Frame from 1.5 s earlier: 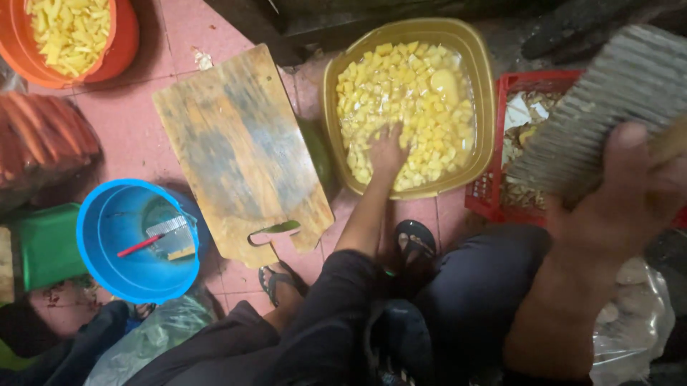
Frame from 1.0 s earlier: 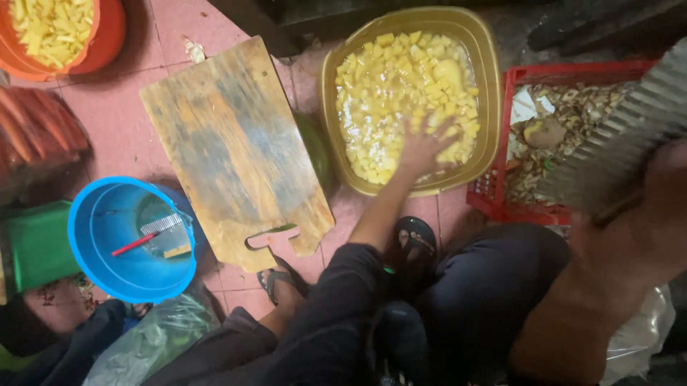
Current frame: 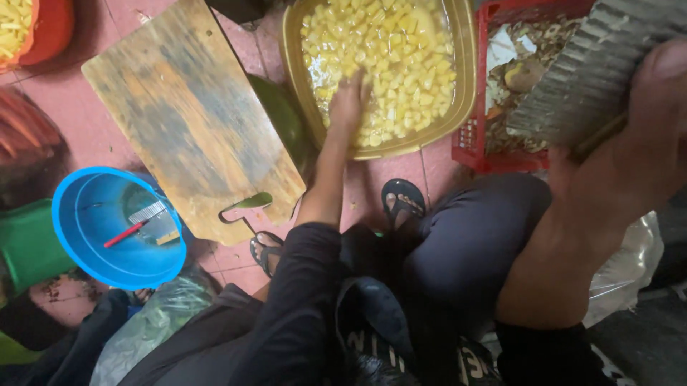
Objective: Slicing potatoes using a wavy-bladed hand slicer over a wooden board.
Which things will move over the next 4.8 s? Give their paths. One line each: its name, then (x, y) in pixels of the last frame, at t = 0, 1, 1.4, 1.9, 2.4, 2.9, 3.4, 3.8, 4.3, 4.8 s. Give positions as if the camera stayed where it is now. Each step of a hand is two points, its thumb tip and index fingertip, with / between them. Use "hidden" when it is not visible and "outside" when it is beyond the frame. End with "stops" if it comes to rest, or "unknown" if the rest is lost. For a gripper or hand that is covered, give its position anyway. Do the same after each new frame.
wavy-bladed slicer with wooden handle: (596, 75) outside outside outside (290, 54) (177, 102) (158, 125) (144, 111) (183, 131) (134, 229)
large peeled potato: (424, 24) (423, 48) (422, 56) (394, 66) (159, 133) (157, 181) (147, 192) (149, 176) (128, 155) (145, 153)
left hand: (370, 83)/(363, 66) (409, 54)/(395, 32) (430, 72)/(421, 36) (390, 31)/(389, 16) (204, 129)/(157, 102) (186, 172)/(153, 162) (183, 182)/(148, 172) (191, 171)/(145, 158) (166, 147)/(111, 140) (124, 159)/(150, 124)
right hand: (650, 80)/(622, 67) (644, 2)/(619, 0) outside outside (288, 59)/(296, 1) (180, 102)/(168, 73) (168, 129)/(150, 100) (176, 126)/(160, 111) (178, 129)/(173, 100) (176, 213)/(118, 220)

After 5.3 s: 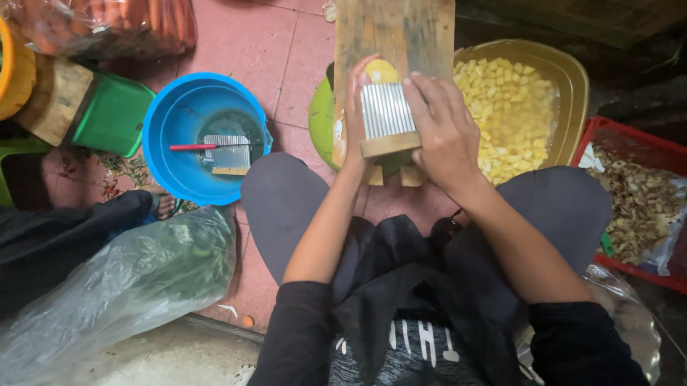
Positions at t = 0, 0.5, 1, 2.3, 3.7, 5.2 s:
wavy-bladed slicer with wooden handle: (388, 118) (389, 124) (385, 123) (484, 200) (444, 188) (469, 187)
large peeled potato: (380, 75) (380, 79) (379, 79) (378, 37) stops
small potato chunk: hidden hidden hidden (431, 92) (435, 131) (405, 104)
left hand: (363, 77)/(377, 60) (362, 78)/(379, 63) (361, 80)/(379, 63) (433, 96)/(418, 73) (429, 141)/(432, 126) (389, 102)/(401, 86)
right hand: (422, 127)/(409, 83) (417, 134)/(410, 84) (419, 135)/(403, 83) (467, 221)/(459, 214) (459, 180)/(465, 148) (460, 214)/(453, 199)

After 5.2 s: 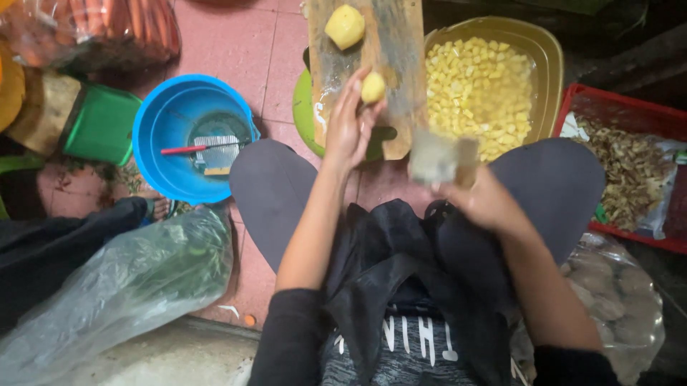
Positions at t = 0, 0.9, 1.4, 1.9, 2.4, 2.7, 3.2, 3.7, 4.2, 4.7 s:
wavy-bladed slicer with wooden handle: (442, 161) (428, 196) (425, 195) (404, 47) (381, 33) (371, 32) (391, 44) (454, 18) (414, 51) (392, 45)
small potato chunk: (372, 88) (384, 71) (383, 81) (375, 72) (373, 70) (372, 69) (377, 73) (382, 77) stops
left hand: (356, 87)/(367, 71) (374, 78)/(377, 55) (382, 89)/(379, 68) (379, 79)/(371, 62) (376, 74)/(375, 64) (376, 79)/(369, 67) (340, 74)/(336, 58) (382, 82)/(377, 61) (384, 81)/(382, 74) (384, 88)/(380, 81)
right hand: (436, 187)/(429, 175) (434, 217)/(426, 183) (421, 209)/(424, 194) (408, 47)/(421, 15) (386, 42)/(392, 13) (378, 54)/(383, 30) (391, 35)/(402, 17) outside (417, 47)/(427, 25) (395, 62)/(405, 40)

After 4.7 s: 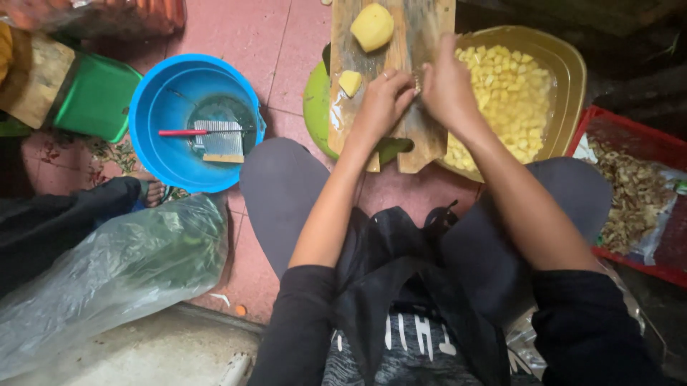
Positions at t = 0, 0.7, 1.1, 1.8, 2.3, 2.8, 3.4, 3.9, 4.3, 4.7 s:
wavy-bladed slicer with wooden handle: (427, 45) (497, 33) (443, 51) (445, 36) (616, 16) (545, 26) (484, 39) (446, 49) (431, 43) (429, 55)
small potato wedge: (350, 83) (350, 83) (350, 83) (350, 83) (349, 72) (396, 65) (407, 74) (415, 82) (413, 78) (404, 75)
left hand: (412, 90)/(410, 82) (425, 92)/(417, 71) (412, 94)/(413, 74) (430, 85)/(424, 70) (355, 70)/(347, 49) (398, 75)/(393, 48) (409, 85)/(410, 68) (408, 85)/(406, 72) (414, 83)/(405, 81) (400, 80)/(401, 66)
right hand: (428, 63)/(442, 42) (503, 21)/outside (446, 54)/(460, 31) (453, 43)/(467, 20) (630, 18)/(642, 5) (582, 10)/(583, 15) (493, 24)/(514, 4) (451, 51)/(468, 32) (429, 61)/(442, 38) (432, 49)/(445, 27)

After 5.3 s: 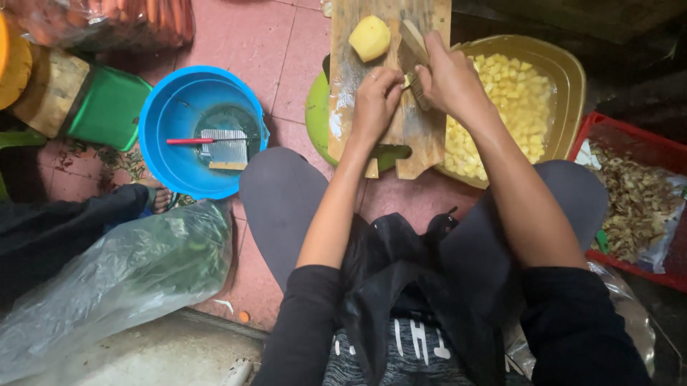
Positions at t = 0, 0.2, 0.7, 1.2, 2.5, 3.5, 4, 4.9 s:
wavy-bladed slicer with wooden handle: (415, 59) (418, 65) (467, 37) (580, 45) (414, 23) (420, 14) (401, 25) (393, 36)
large peeled potato: (369, 38) (369, 38) (369, 38) (379, 29) (386, 52) (395, 53) (385, 56) (379, 57)
small potato wedge: (405, 81) (404, 82) (440, 72) hidden hidden hidden hidden hidden
left hand: (399, 85)/(398, 79) (399, 85)/(398, 79) (430, 75)/(431, 63) (380, 42)/outside (391, 57)/(380, 37) (390, 59)/(385, 44) (388, 60)/(387, 41) (385, 60)/(376, 40)
right hand: (419, 68)/(430, 44) (419, 67)/(433, 42) (466, 50)/(486, 26) (622, 19)/outside (419, 15)/outside (426, 1)/outside (409, 21)/outside (407, 49)/(402, 12)

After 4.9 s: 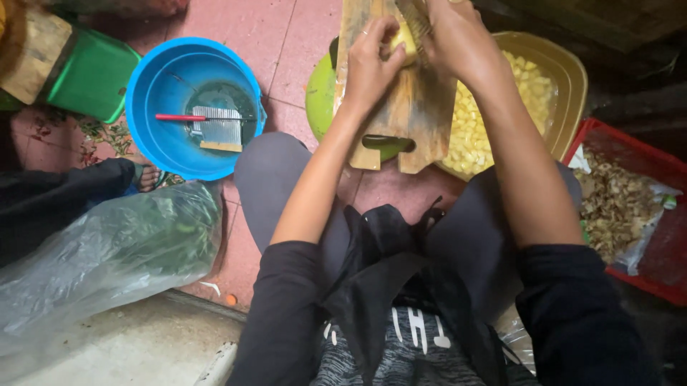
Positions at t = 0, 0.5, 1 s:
wavy-bladed slicer with wooden handle: (414, 21) (410, 19) (425, 31)
right hand: (427, 36)/outside (435, 59)/(419, 7) (433, 43)/(437, 21)

